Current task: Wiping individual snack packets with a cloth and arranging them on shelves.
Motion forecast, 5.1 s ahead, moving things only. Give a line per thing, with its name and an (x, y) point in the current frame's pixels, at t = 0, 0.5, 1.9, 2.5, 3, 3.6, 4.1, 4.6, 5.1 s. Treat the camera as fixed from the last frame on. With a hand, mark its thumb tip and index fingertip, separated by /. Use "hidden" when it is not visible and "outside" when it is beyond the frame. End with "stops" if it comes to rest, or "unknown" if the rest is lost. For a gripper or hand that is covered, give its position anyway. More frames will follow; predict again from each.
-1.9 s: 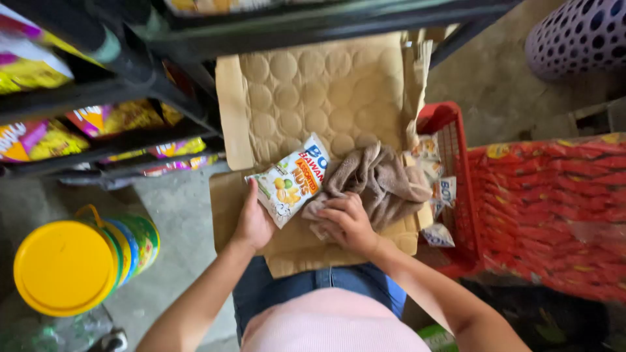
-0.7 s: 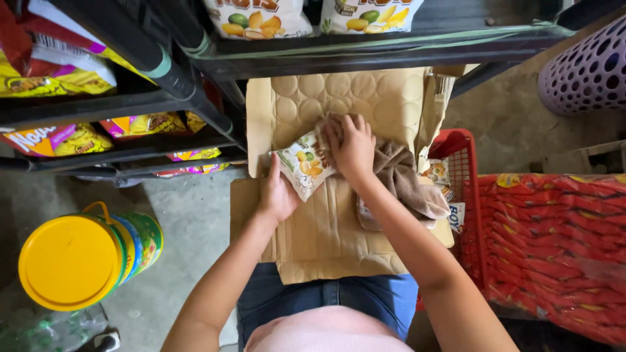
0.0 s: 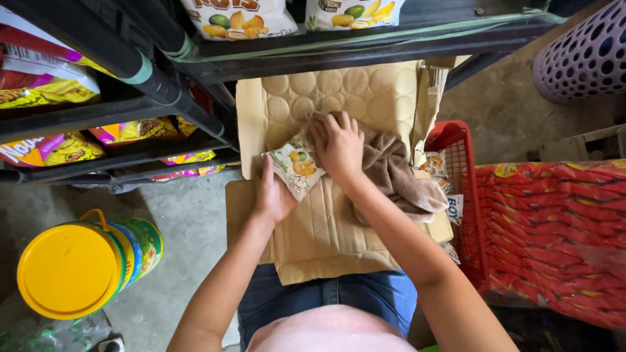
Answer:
white Boy Bawang assorted nuts packet: (301, 161) (302, 160) (286, 164) (289, 158) (284, 183) (285, 166) (284, 178) (280, 164) (284, 177)
brown cloth: (385, 170) (387, 173) (365, 177) (365, 182) (373, 171) (364, 180) (376, 170) (363, 175) (372, 161)
left hand: (262, 148)/(297, 145) (266, 146)/(302, 143) (275, 200)/(259, 193) (273, 205)/(259, 191) (276, 200)/(263, 195) (274, 220)/(259, 210) (274, 214)/(254, 193) stops
right hand: (309, 132)/(318, 120) (308, 140)/(314, 127) (272, 194)/(272, 180) (265, 196)/(264, 182) (279, 152)/(281, 141) (269, 210)/(261, 192) (297, 160)/(292, 146) (263, 202)/(259, 192) (296, 136)/(296, 126)

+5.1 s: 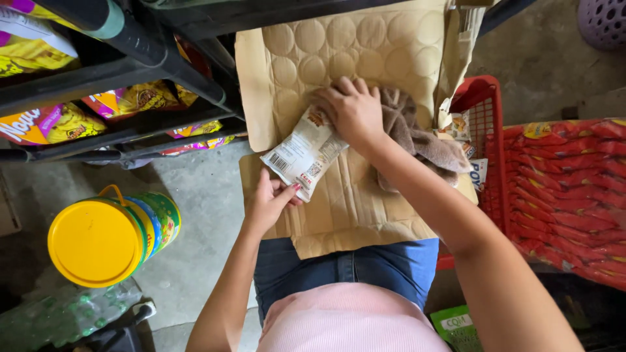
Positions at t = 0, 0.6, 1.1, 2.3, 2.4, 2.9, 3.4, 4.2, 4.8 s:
white Boy Bawang assorted nuts packet: (307, 151) (300, 154) (309, 134) (327, 130) (320, 170) (326, 150) (317, 135) (316, 177) (316, 164)
brown cloth: (403, 133) (399, 143) (392, 155) (404, 158) (403, 154) (415, 149) (409, 147) (411, 151) (411, 144)
left hand: (297, 187)/(276, 167) (297, 186)/(278, 165) (303, 189)/(288, 182) (309, 169)/(296, 163) (310, 170)/(302, 172) (297, 168)/(295, 134) (320, 204)/(334, 199) (311, 183)/(305, 184) (302, 181)/(300, 179)
right hand: (320, 106)/(320, 94) (303, 143)/(304, 130) (279, 175)/(280, 168) (301, 171)/(304, 159) (307, 157)/(311, 148) (375, 96)/(374, 91) (310, 167)/(314, 153) (295, 157)/(308, 149) (319, 132)/(328, 115)

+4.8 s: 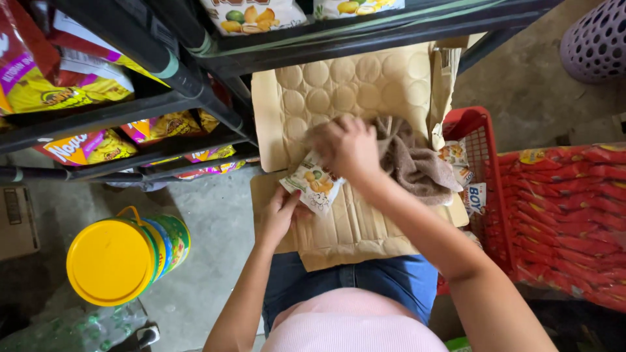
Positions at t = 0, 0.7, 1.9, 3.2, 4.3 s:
white Boy Bawang assorted nuts packet: (315, 178) (319, 177) (314, 183) (309, 190) (318, 153)
brown cloth: (399, 156) (402, 158) (399, 163) (394, 168) (381, 169)
left hand: (303, 193)/(301, 192) (297, 190)/(297, 199) (292, 192)/(294, 194) (290, 193)/(293, 202) (281, 194)/(281, 188)
right hand: (317, 148)/(325, 134) (328, 143)/(335, 132) (318, 151)/(323, 141) (307, 166)/(310, 155) (288, 196)/(283, 183)

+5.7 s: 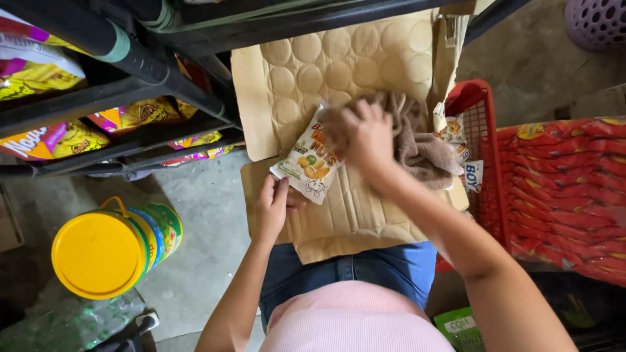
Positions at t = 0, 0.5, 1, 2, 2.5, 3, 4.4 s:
white Boy Bawang assorted nuts packet: (313, 156) (319, 160) (325, 162) (327, 137) (327, 148) (325, 151) (325, 156)
brown cloth: (403, 139) (407, 143) (410, 149) (422, 144) (419, 142) (417, 141) (412, 145)
left hand: (285, 180)/(288, 182) (292, 194)/(291, 198) (327, 148)/(301, 127) (338, 147)/(324, 105) (327, 159)/(319, 121) (323, 160)/(316, 120) (313, 141)/(322, 117)
right hand: (336, 136)/(339, 119) (330, 114)/(332, 105) (364, 96)/(365, 80) (338, 126)/(337, 108) (338, 128)/(335, 114) (337, 123)/(337, 110) (334, 130)/(335, 109)

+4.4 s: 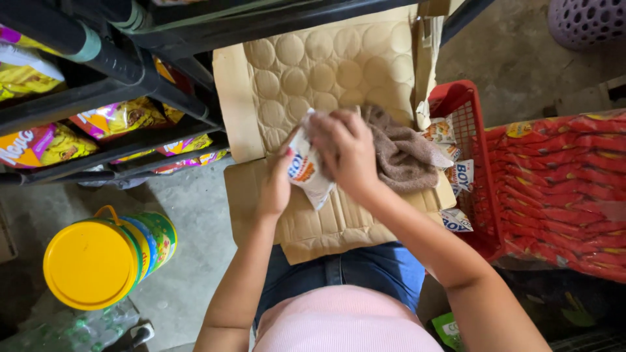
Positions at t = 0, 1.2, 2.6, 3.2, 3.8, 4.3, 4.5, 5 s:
white Boy Bawang assorted nuts packet: (308, 164) (303, 167) (281, 164) (281, 150) (292, 148) (295, 146) (293, 141) (355, 149)
brown cloth: (393, 151) (399, 149) (389, 144) (387, 143) (413, 159) (418, 199) stops
flattened brown cardboard sheet: (329, 137) (329, 137) (329, 137) (329, 137) (329, 137) (345, 146) (336, 153) (353, 157)
left hand: (295, 150)/(303, 125) (289, 139)/(286, 128) (265, 177)/(269, 172) (264, 178)/(265, 173) (267, 163)/(273, 158) (267, 159)/(275, 157) (257, 148)/(265, 145) (303, 148)/(301, 146)
right hand: (315, 138)/(316, 118) (313, 130)/(310, 113) (280, 158)/(276, 145) (276, 178)/(271, 171) (364, 139)/(353, 117) (436, 136)/(437, 128) (423, 147)/(426, 135) (424, 143)/(388, 102)

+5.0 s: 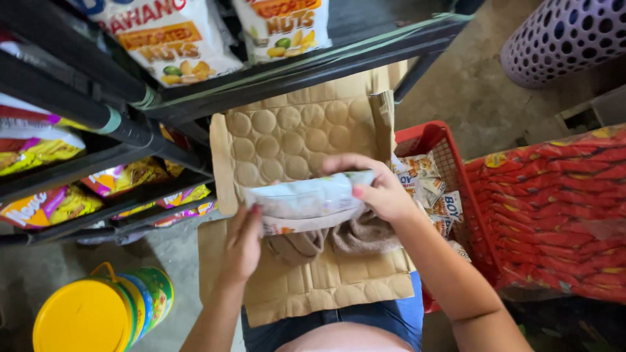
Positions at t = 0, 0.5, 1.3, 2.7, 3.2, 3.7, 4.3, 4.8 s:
white Boy Bawang assorted nuts packet: (308, 202) (319, 198) (336, 206) (358, 167) (364, 154) (361, 151) outside outside
left hand: (265, 206)/(266, 204) (272, 188)/(285, 191) (324, 187)/(316, 195) (330, 173)/(308, 135) (369, 172)/(345, 145) (342, 135)/(343, 138) (460, 71)/outside (387, 7)/outside
right hand: (355, 193)/(329, 162) (358, 161)/(345, 162) (376, 150)/(355, 156) (370, 192)/(369, 168) (369, 158)/(372, 156) (396, 150)/(382, 147) (419, 6)/outside outside

